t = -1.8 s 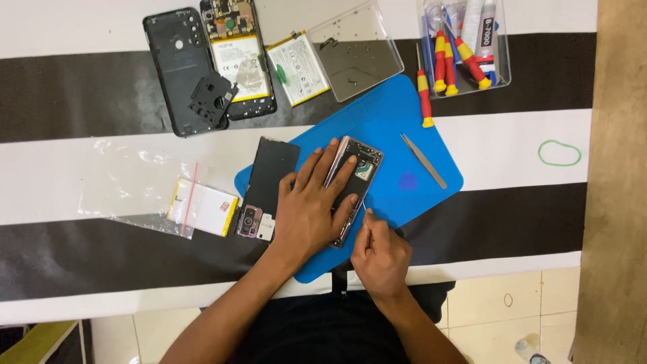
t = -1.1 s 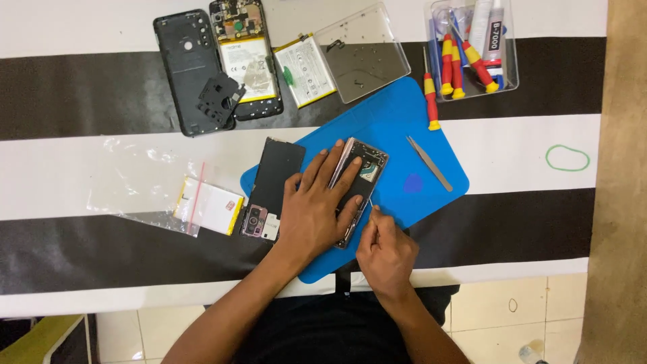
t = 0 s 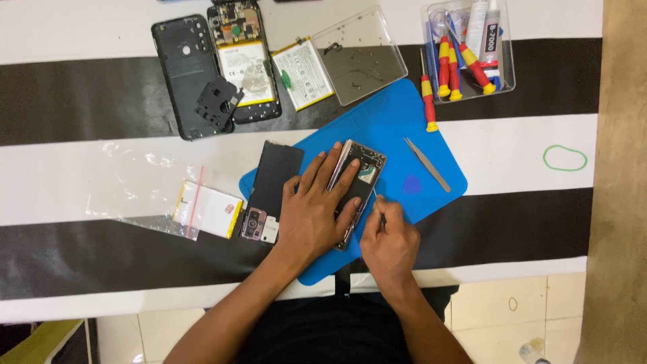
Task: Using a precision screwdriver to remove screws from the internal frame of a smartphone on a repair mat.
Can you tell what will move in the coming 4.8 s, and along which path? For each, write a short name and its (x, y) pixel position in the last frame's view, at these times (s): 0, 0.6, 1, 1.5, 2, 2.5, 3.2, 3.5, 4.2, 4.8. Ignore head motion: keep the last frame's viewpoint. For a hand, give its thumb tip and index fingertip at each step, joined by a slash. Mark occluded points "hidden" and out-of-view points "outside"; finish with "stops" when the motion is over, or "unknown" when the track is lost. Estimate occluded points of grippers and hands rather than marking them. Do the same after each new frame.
thin black-handled precision tool: (382, 212) (382, 214) (383, 209) (385, 204) (389, 195) (391, 191) (392, 189) (395, 185) (396, 186) (400, 184)
right hand: (378, 205)/(376, 205) (378, 206)/(377, 206) (379, 200)/(377, 199) (381, 197)/(380, 196) (386, 188)/(383, 190) (389, 182)/(386, 181) (391, 181)/(388, 180) (393, 177)/(390, 176) (391, 177)/(387, 182) (397, 175)/(392, 179)

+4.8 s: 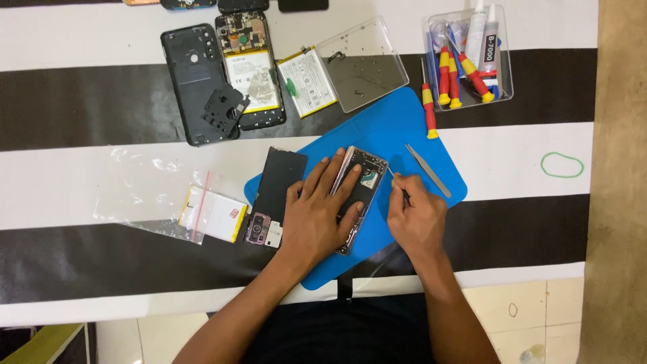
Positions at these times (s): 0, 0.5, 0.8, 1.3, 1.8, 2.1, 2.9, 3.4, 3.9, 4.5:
thin black-handled precision tool: (401, 189) (395, 199) (392, 206) (385, 213) (378, 237) (385, 236) (379, 231) (380, 231) (382, 228) (385, 227)
right hand: (399, 181)/(394, 184) (391, 193)/(387, 199) (388, 201)/(384, 204) (383, 206)/(380, 203) (374, 237)/(372, 219) (377, 231)/(376, 227) (376, 225)/(374, 226) (376, 223)/(376, 223) stops

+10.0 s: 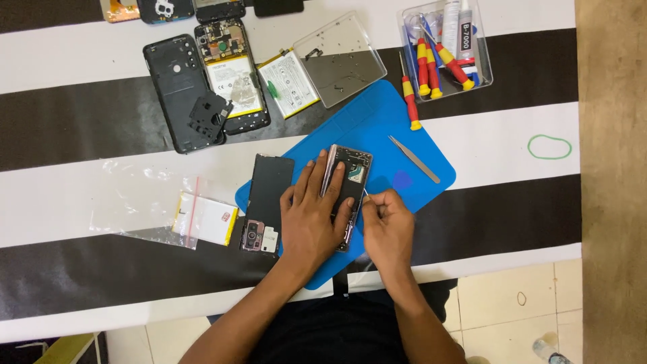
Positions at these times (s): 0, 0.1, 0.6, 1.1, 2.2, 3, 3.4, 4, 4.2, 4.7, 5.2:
thin black-handled precision tool: (377, 205) (377, 204) (378, 202) (378, 197) (407, 215) (407, 215) (408, 212) (397, 232) (395, 222) (420, 164) (389, 153)
left hand: (351, 198)/(342, 163) (351, 198)/(342, 163) (350, 199)/(342, 163) (350, 199)/(342, 163) (352, 203)/(352, 175) (377, 213)/(366, 205) (347, 190)/(342, 181) (366, 235)/(366, 234) (365, 231)/(365, 234) (342, 212)/(332, 216) (350, 186)/(354, 149)
right hand: (370, 202)/(363, 205) (370, 200)/(364, 203) (371, 196)/(364, 202) (373, 191)/(366, 197) (400, 211)/(394, 202) (402, 209)/(396, 204) (398, 208)/(394, 201) (381, 231)/(383, 227) (387, 224)/(395, 215) (418, 165)/(444, 133) (388, 151)/(404, 126)

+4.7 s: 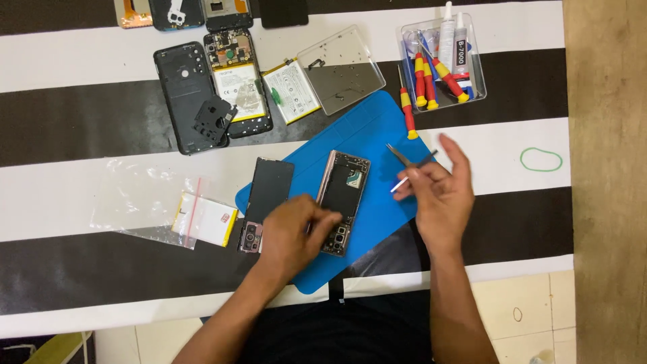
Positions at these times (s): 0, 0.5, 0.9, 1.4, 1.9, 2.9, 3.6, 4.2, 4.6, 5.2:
thin black-handled precision tool: (414, 171) (386, 159) (388, 160) (387, 159) (386, 160) (386, 162) (383, 164) (381, 169) stops
left hand: (339, 216)/(329, 219) (347, 191)/(352, 155) (347, 191)/(352, 155) (347, 192)/(353, 156) (347, 192)/(353, 156) (347, 192)/(352, 156) (347, 192)/(352, 156) (347, 193)/(352, 158) (354, 197)/(352, 156) (354, 196)/(352, 156)
right hand: (413, 171)/(438, 141) (384, 158)/(400, 134) (384, 158)/(402, 138) (382, 157)/(399, 139) (382, 158)/(397, 140) (383, 159)/(396, 142) (380, 162)/(393, 144) (378, 166)/(388, 149) (377, 168)/(387, 151) (374, 169)/(385, 155)

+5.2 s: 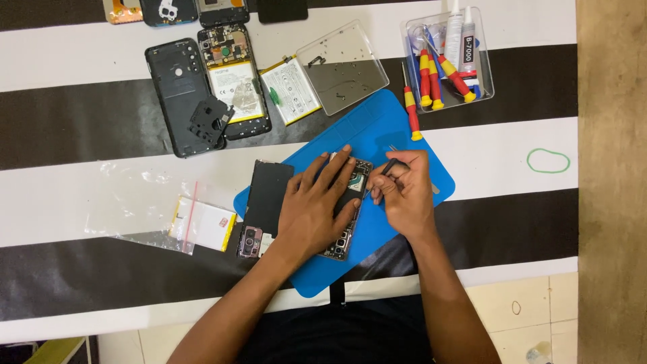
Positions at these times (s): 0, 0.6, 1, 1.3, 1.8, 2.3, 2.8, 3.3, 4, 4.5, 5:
thin black-handled precision tool: (381, 176) (379, 179) (380, 180) (378, 183) (378, 183) (378, 183) (374, 189) (374, 190) (373, 196) (368, 205) (368, 205)
right hand: (377, 172)/(389, 158) (375, 177)/(384, 162) (376, 178)/(385, 163) (372, 180)/(380, 166) (371, 183)/(380, 168) (374, 182)/(382, 168) (368, 188)/(377, 175) (369, 189)/(375, 177) (364, 196)/(372, 186) (359, 207)/(366, 194) (358, 208)/(367, 196)

